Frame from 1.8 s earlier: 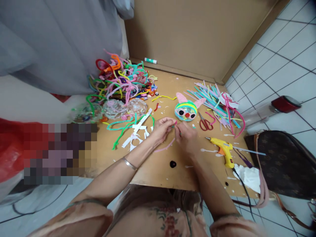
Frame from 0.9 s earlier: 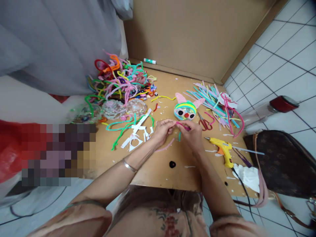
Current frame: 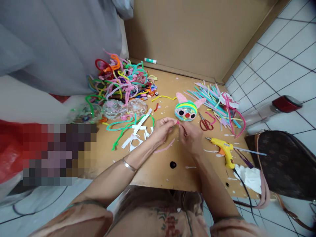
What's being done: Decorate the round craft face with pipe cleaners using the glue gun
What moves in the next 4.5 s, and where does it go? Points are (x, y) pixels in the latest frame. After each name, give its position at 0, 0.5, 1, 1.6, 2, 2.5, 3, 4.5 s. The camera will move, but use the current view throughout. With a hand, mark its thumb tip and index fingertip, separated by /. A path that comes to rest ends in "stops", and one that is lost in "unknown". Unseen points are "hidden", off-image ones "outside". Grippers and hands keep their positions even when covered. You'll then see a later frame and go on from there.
right hand: (181, 126)/(178, 131) (177, 124)/(174, 124) (179, 126)/(176, 125) (183, 124)/(181, 126) (179, 126)/(176, 131) (177, 125)/(174, 126) stops

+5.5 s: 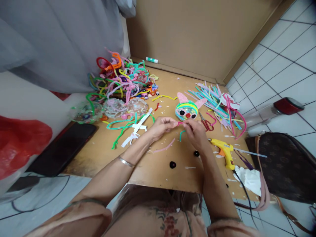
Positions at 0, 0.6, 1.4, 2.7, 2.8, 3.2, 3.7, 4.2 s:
right hand: (183, 124)/(181, 126) (178, 125)/(175, 131) (180, 126)/(174, 123) (178, 124)/(180, 124) (177, 126)/(180, 125) (182, 125)/(181, 126) (177, 125)/(176, 124) (178, 126)/(180, 126)

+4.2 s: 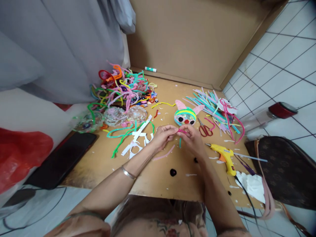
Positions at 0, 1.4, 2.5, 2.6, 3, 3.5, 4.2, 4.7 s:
short hot pink pipe cleaner: (181, 131) (178, 132) (180, 129) (179, 129) (175, 130) (176, 132) (179, 131) (178, 128)
right hand: (177, 133)/(179, 132) (176, 131)/(175, 134) (183, 129)/(179, 132) (182, 130)/(178, 133) (176, 132)/(174, 136) (175, 132)/(175, 138) (179, 132)/(177, 133) (181, 130)/(179, 133)

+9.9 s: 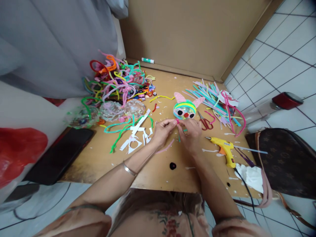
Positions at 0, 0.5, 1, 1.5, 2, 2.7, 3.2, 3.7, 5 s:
right hand: (178, 122)/(177, 124) (179, 124)/(179, 124) (178, 124)/(177, 125) (180, 123)/(178, 122) (182, 125)/(180, 132) (180, 124)/(178, 125) (182, 125)/(180, 131) (184, 123)/(180, 123) (180, 123)/(178, 125)

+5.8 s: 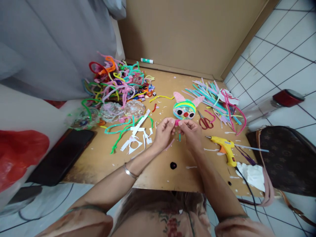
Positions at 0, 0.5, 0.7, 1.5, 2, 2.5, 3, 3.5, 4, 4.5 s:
short hot pink pipe cleaner: (177, 123) (177, 124) (177, 123) (178, 124) (176, 124) (178, 122) (176, 125) (175, 122) (177, 124) (168, 116)
left hand: (176, 119)/(176, 127) (179, 121)/(176, 126) (178, 121)/(176, 125) (179, 121)/(176, 126) (177, 120)/(175, 125) (178, 121)/(174, 125) (179, 122)/(175, 125) (177, 120)/(172, 123) (179, 122)/(174, 124) (170, 113)/(166, 117)
right hand: (178, 122)/(178, 126) (177, 123)/(178, 126) (180, 122)/(178, 127) (181, 123)/(178, 128) (180, 123)/(176, 126) (183, 122)/(178, 124) (180, 124)/(177, 128) (220, 120)/(216, 116) (219, 147)/(228, 151) unknown

